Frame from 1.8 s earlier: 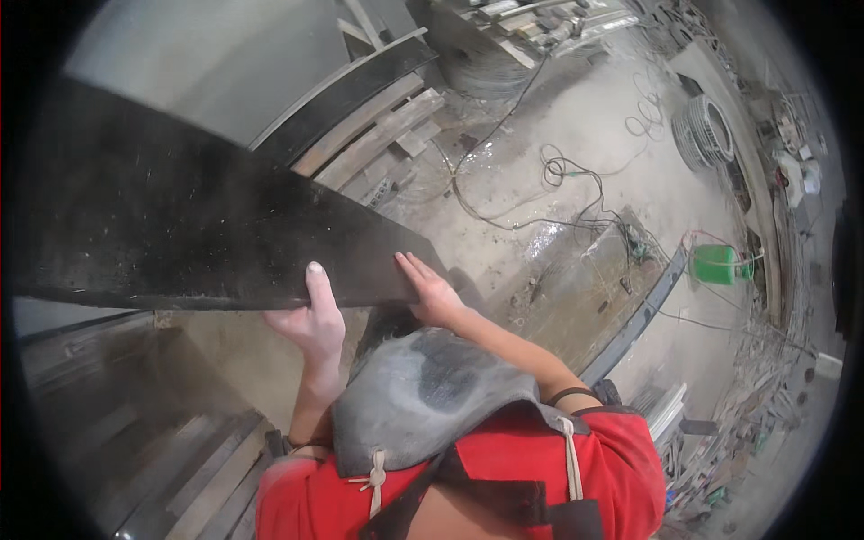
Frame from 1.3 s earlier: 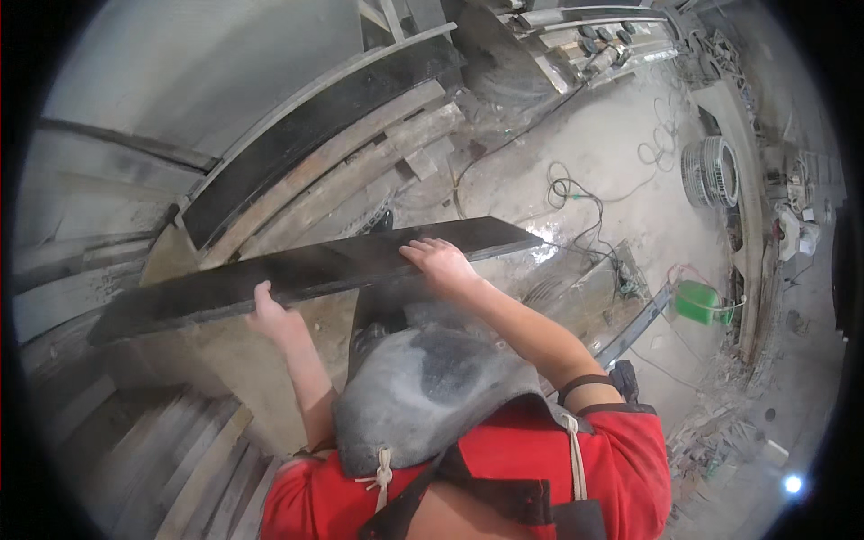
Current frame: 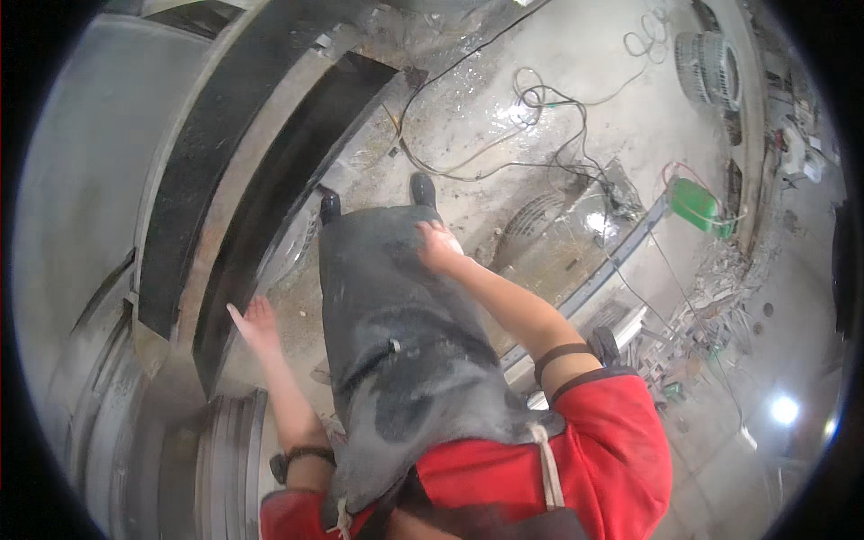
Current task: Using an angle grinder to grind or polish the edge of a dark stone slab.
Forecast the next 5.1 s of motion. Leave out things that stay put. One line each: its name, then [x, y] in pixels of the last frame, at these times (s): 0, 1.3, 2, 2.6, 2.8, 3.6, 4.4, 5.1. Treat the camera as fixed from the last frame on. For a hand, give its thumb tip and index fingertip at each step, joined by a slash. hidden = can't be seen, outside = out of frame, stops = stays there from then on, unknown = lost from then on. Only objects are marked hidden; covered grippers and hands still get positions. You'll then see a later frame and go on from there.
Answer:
dusty angle grinder: outside outside outside outside outside [557, 352] [535, 171] [491, 127]
thin yellowish water hose: [408, 151] [383, 152] [414, 120] [529, 193] [540, 211] [412, 369] [395, 203] [403, 147]
left hand: [229, 307]/[244, 300] [406, 184]/[395, 175] [422, 131]/[421, 129] [486, 144]/[465, 122] [527, 135]/[478, 124] [534, 359]/[536, 322] [406, 215]/[383, 189] [444, 151]/[394, 128]
right hand: [419, 248]/[415, 224] [400, 132]/[392, 135] [592, 2]/outside outside outside [601, 258]/[535, 253] [525, 123]/[504, 131] [464, 99]/[459, 106]

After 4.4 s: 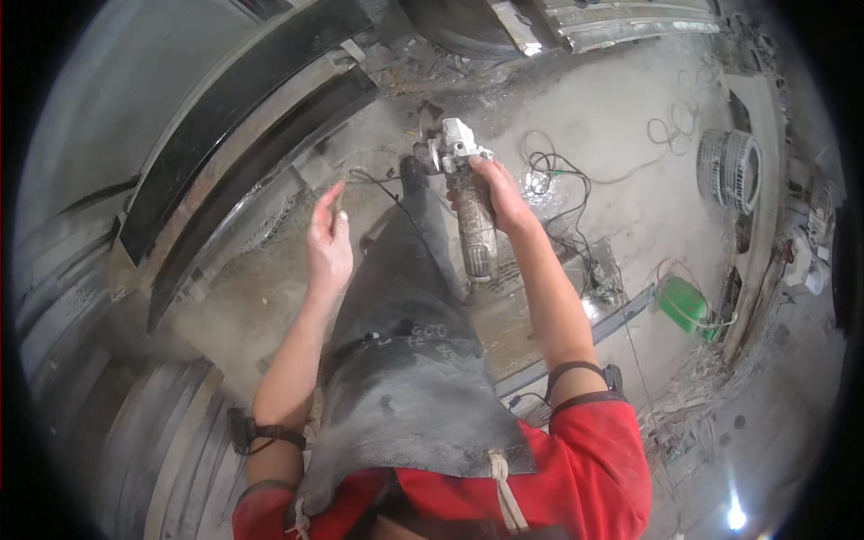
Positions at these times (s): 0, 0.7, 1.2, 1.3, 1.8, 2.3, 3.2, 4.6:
dusty angle grinder: [467, 196] [448, 159] [442, 163] [442, 163] [443, 161] [441, 162] [372, 207] [249, 257]
thin yellowish water hose: [339, 200] [360, 151] [354, 163] [353, 163] [355, 163] [357, 162] [320, 240] [317, 243]
left hand: [345, 213]/[334, 185] [396, 164]/[359, 134] [390, 177]/[351, 148] [388, 178]/[351, 150] [389, 181]/[353, 151] [388, 178]/[352, 149] [352, 215]/[346, 186] [264, 273]/[231, 245]
right hand: [475, 154]/[460, 162] [430, 124]/[437, 138] [427, 131]/[434, 141] [424, 134]/[432, 140] [425, 130]/[434, 140] [425, 130]/[427, 142] [377, 214]/[402, 171] [258, 274]/[256, 235]

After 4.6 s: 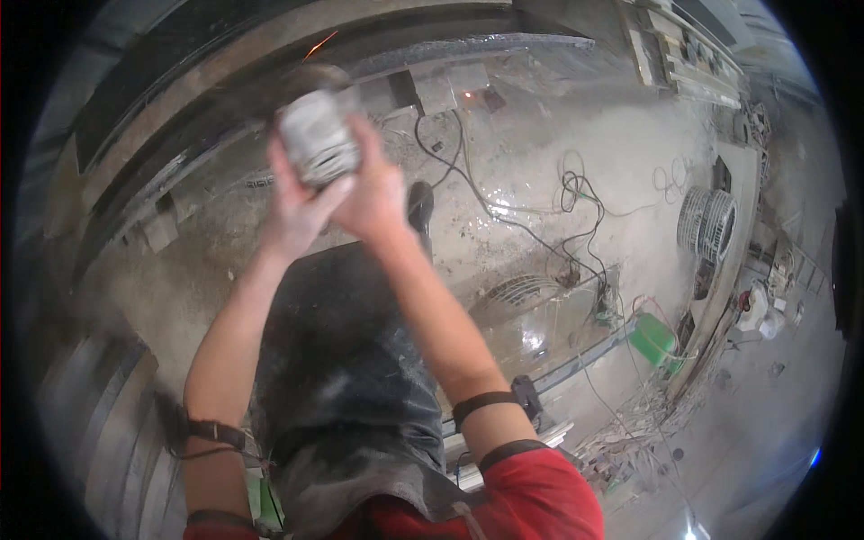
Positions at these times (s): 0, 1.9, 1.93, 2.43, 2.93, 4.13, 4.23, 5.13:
dusty angle grinder: [324, 146] [496, 99] [521, 97] [485, 100] [546, 104] [584, 107] [542, 109] [345, 141]
thin yellowish water hose: [467, 155] hidden hidden [572, 160] [450, 137] [429, 139] [427, 139] [337, 174]
left hand: [344, 178]/[293, 120] [507, 126]/[466, 70] [537, 122]/[500, 65] [527, 122]/[462, 65] [563, 125]/[515, 58] [609, 131]/[562, 66] [568, 136]/[512, 69] [367, 178]/[307, 112]
right hand: [323, 181]/[357, 112] [479, 126]/[509, 86] [508, 116]/[537, 85] [488, 135]/[512, 83] [528, 109]/[567, 86] [574, 110]/[588, 97] [532, 116]/[552, 95] [323, 179]/[370, 124]

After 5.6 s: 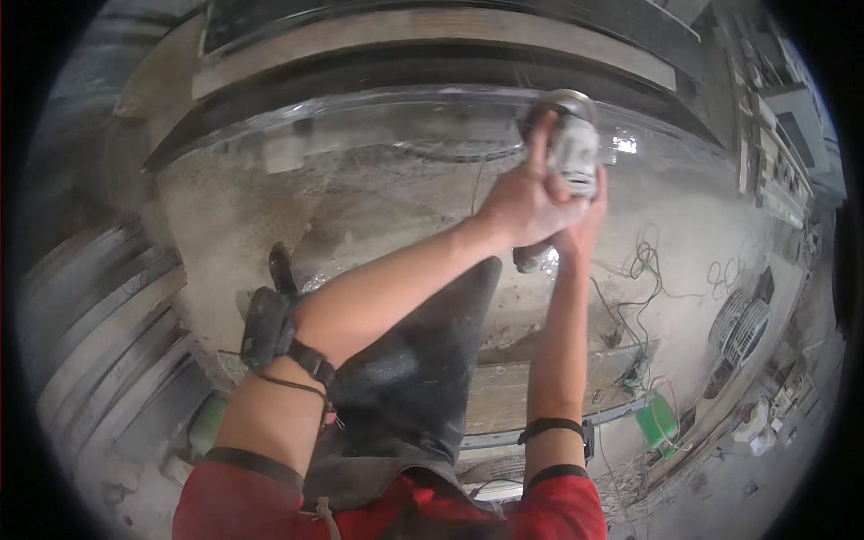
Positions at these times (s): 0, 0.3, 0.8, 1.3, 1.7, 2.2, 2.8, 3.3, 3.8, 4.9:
dusty angle grinder: [567, 169] [291, 174] [458, 166] [460, 162] [197, 197] [195, 197] [193, 198] [204, 194] [301, 181] [367, 172]
thin yellowish water hose: [477, 186] hidden hidden hidden [248, 263] [230, 253] [212, 262] [199, 269] hidden hidden
left hand: [582, 206]/[537, 118] [301, 205]/[280, 145] [469, 204]/[426, 118] [470, 209]/[435, 119] [199, 222]/[181, 173] [189, 215]/[181, 169] [195, 217]/[183, 172] [203, 225]/[192, 170] [306, 225]/[293, 141] [375, 211]/[343, 122]
right hand: [545, 177]/[576, 154] [273, 200]/[322, 152] [432, 188]/[487, 157] [444, 174]/[482, 150] [187, 221]/[217, 173] [193, 222]/[222, 176] [187, 229]/[208, 180] [193, 221]/[227, 173] [272, 194]/[320, 167] [343, 193]/[403, 159]

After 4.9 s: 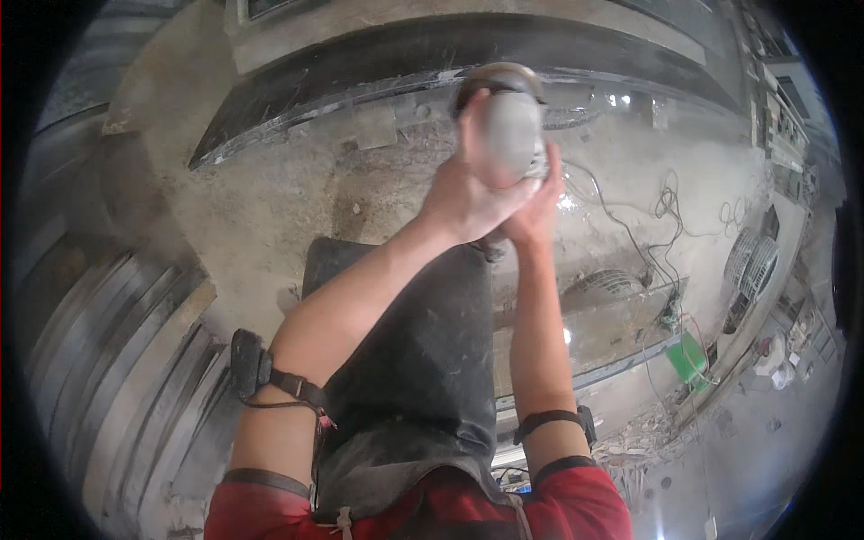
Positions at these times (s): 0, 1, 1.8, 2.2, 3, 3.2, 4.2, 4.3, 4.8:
dusty angle grinder: [506, 146] [439, 152] [265, 186] [543, 137] [574, 167] [532, 229] [574, 151] [612, 149] [239, 200]
thin yellowish water hose: hidden hidden [415, 255] hidden hidden hidden hidden hidden [357, 214]
left hand: [532, 185]/[476, 93] [458, 190]/[399, 109] [283, 218]/[254, 168] [563, 170]/[514, 92] [600, 201]/[532, 116] [555, 261]/[461, 172] [601, 150]/[523, 100] [646, 140]/[566, 92] [240, 223]/[232, 198]
right hand: [480, 168]/[527, 132] [413, 181]/[464, 132] [253, 230]/[291, 166] [520, 155]/[558, 125] [566, 192]/[592, 148] [515, 271]/[557, 172] [566, 160]/[592, 111] [611, 142]/[633, 121] [240, 245]/[267, 160]

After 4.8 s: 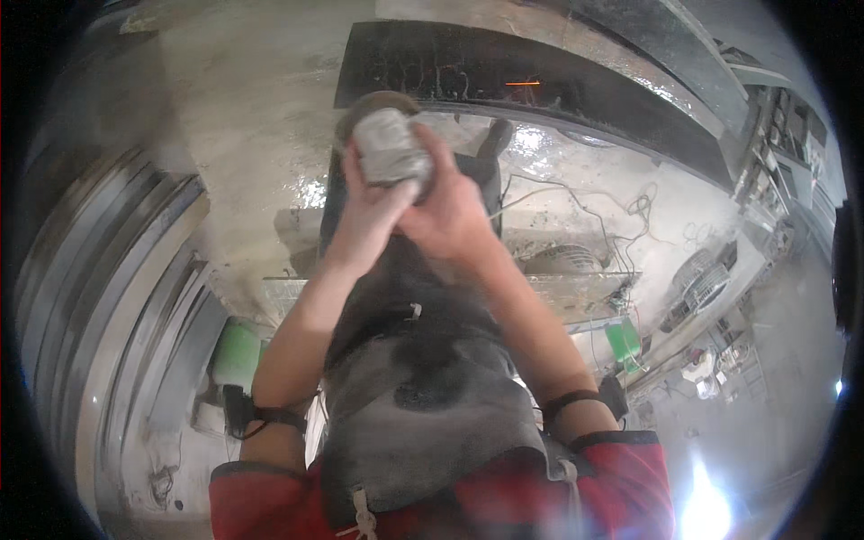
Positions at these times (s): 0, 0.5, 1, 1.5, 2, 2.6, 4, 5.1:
dusty angle grinder: [391, 155] [403, 156] [651, 201] [455, 164] [413, 153] [685, 219] [714, 211] [682, 197]
thin yellowish water hose: [510, 205] [518, 205] [520, 205] [522, 204] [524, 203] [634, 198] [702, 210] hidden
left hand: [408, 182]/[359, 142] [418, 182]/[376, 141] [674, 214]/[638, 164] [476, 184]/[428, 132] [427, 178]/[384, 138] [703, 222]/[676, 175] [720, 225]/[706, 196] [686, 216]/[665, 181]
right hand: [395, 199]/[426, 128] [412, 206]/[438, 138] [653, 204]/[667, 187] [448, 197]/[485, 131] [424, 203]/[447, 133] [692, 215]/[697, 199] [713, 227]/[717, 200] [685, 227]/[689, 189]

